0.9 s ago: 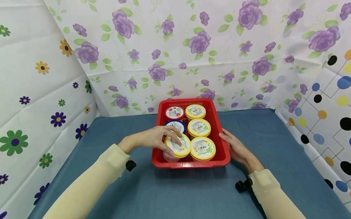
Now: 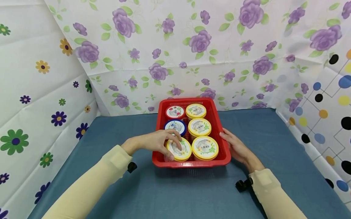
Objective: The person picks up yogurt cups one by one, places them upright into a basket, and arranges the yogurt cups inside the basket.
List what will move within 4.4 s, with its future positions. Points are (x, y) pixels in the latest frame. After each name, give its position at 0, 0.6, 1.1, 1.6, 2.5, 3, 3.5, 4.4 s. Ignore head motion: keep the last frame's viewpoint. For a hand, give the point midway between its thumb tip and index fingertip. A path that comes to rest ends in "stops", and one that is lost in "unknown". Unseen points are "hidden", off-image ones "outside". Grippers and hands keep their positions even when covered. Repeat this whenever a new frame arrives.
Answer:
left hand: (175, 153) (172, 151) (174, 152) (175, 150) (175, 148) (175, 148) (173, 148) (175, 145)

